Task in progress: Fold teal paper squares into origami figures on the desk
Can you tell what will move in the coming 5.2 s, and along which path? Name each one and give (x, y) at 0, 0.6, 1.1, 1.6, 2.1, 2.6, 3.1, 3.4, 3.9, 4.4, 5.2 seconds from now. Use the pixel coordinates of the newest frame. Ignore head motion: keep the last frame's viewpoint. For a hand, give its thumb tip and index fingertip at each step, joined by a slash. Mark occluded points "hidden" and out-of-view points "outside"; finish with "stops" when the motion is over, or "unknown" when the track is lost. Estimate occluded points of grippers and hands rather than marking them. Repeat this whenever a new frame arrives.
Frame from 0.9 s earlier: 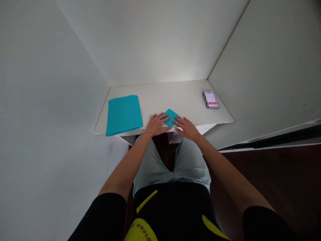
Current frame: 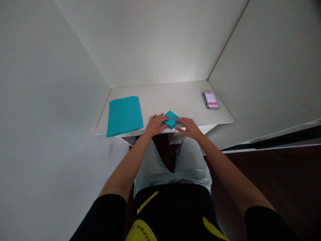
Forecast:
teal folded paper boat: (171, 120) (171, 122) (171, 120) (172, 122) (171, 122) (169, 116) (170, 123) (171, 125) (173, 126) (173, 125) (167, 116)
left hand: (167, 125)/(170, 119) (162, 118)/(163, 115) (163, 120)/(169, 115) (165, 121)/(169, 115) (163, 128)/(166, 121) (163, 118)/(163, 119) (160, 124)/(164, 121) (163, 130)/(167, 126) (169, 132)/(173, 124) (168, 132)/(173, 124) (165, 117)/(162, 110)
right hand: (176, 127)/(174, 120) (178, 117)/(177, 116) (165, 130)/(165, 119) (178, 127)/(178, 116) (176, 131)/(177, 117) (178, 117)/(179, 117) (179, 121)/(177, 120) (180, 123)/(174, 122) (176, 133)/(172, 122) (177, 134)/(177, 120) (175, 117)/(175, 108)

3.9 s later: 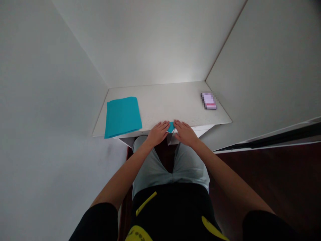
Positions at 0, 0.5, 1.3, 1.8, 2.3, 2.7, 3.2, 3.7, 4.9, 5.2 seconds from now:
teal folded paper boat: (171, 127) (171, 126) (166, 116) (167, 117) (172, 118) (171, 120) (169, 119) (166, 116) stops
left hand: (167, 132)/(172, 125) (166, 132)/(171, 124) (164, 117)/(160, 110) (164, 117)/(162, 112) (166, 120)/(163, 119) (166, 119)/(164, 119) (169, 124)/(166, 116) (163, 118)/(164, 115) (166, 122)/(163, 117) (165, 119)/(162, 113)
right hand: (175, 133)/(170, 122) (175, 135)/(175, 120) (173, 118)/(174, 108) (171, 119)/(173, 109) unknown

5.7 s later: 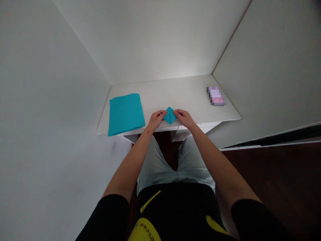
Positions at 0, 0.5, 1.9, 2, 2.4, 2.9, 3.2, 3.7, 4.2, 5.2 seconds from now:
teal folded paper boat: (170, 116) (170, 112) (172, 112) (172, 111) (174, 112) (174, 111) (172, 112) (171, 113) (172, 114) (172, 110)
left hand: (167, 111)/(167, 113) (165, 109)/(165, 110) (169, 117)/(166, 112) (169, 117)/(167, 114) (173, 115)/(170, 113) (174, 119)/(171, 114) (175, 120)/(172, 115) (175, 117)/(171, 119) (173, 113)/(170, 119) (171, 112)/(168, 115)
right hand: (172, 112)/(172, 116) (176, 108)/(175, 112) (182, 108)/(181, 109) (181, 108)/(181, 108) (179, 108)/(181, 108) (176, 111)/(178, 110) (173, 113)/(176, 118) (175, 111)/(176, 116) (176, 110)/(178, 115) (172, 114)/(176, 118)

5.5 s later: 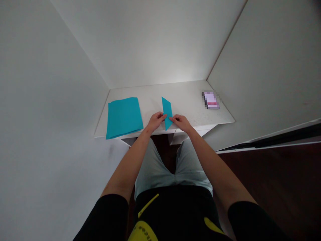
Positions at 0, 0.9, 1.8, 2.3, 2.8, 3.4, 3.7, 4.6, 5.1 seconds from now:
teal folded paper boat: (167, 112) (162, 109) (197, 104) stops
teal paper sheet: (124, 117) (124, 117) (124, 117) (124, 117) (125, 115) (145, 105) (160, 114) (162, 121) (165, 117)
left hand: (168, 115)/(165, 117) (164, 111)/(160, 114) (167, 116)/(165, 118) (151, 124)/(147, 114) (132, 126)/(134, 124) (118, 90)/(121, 94) (138, 120)/(138, 120) (163, 132)/(163, 125) (163, 122)/(164, 115)
right hand: (169, 118)/(173, 122) (168, 121)/(171, 121) (199, 115)/(197, 113) (200, 113)/(199, 109) (199, 113)/(202, 108) (197, 113)/(202, 104) (176, 139)/(176, 124) (175, 120)/(175, 117) (165, 122)/(164, 113)

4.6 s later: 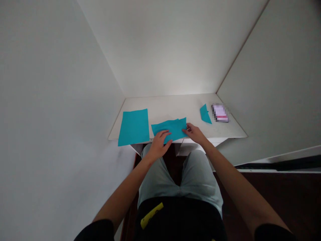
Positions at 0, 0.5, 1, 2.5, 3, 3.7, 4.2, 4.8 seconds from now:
teal paper sheet: (171, 129) (173, 126) (175, 126) (174, 127) (173, 127) (173, 127) (174, 127) (179, 129)
left hand: (171, 140)/(171, 133) (171, 131)/(172, 124) (172, 131)/(169, 121) (170, 126)/(166, 118) (169, 126)/(166, 118) (170, 126)/(167, 118) (179, 139)/(179, 129) (170, 121)/(171, 117)
right hand: (183, 130)/(182, 127) (173, 130)/(173, 122) (169, 128)/(170, 121) (178, 129)/(180, 120) (177, 126)/(178, 118) (179, 133)/(181, 123) (181, 139)/(183, 126) (189, 122)/(189, 124)

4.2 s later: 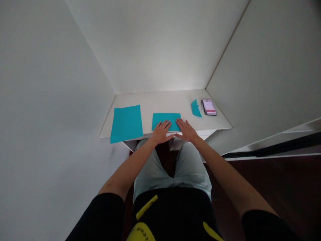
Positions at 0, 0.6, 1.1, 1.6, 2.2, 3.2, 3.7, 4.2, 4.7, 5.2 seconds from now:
teal paper sheet: (167, 122) (171, 124) (169, 130) (169, 129) (170, 128) (172, 122) stops
left hand: (172, 134)/(172, 124) (163, 116)/(163, 112) (168, 128)/(167, 119) (168, 130)/(168, 120) (169, 129)/(169, 120) (166, 126)/(167, 124) (167, 128)/(168, 122) (166, 127)/(169, 123) (163, 126)/(168, 125) (169, 131)/(167, 123)
right hand: (174, 134)/(175, 121) (181, 117)/(181, 119) (180, 127)/(174, 122) (168, 127)/(167, 121) (179, 132)/(182, 122) (174, 128)/(174, 128) (171, 127)/(171, 121) (181, 133)/(180, 124) (176, 137)/(172, 132) (175, 125)/(175, 119)

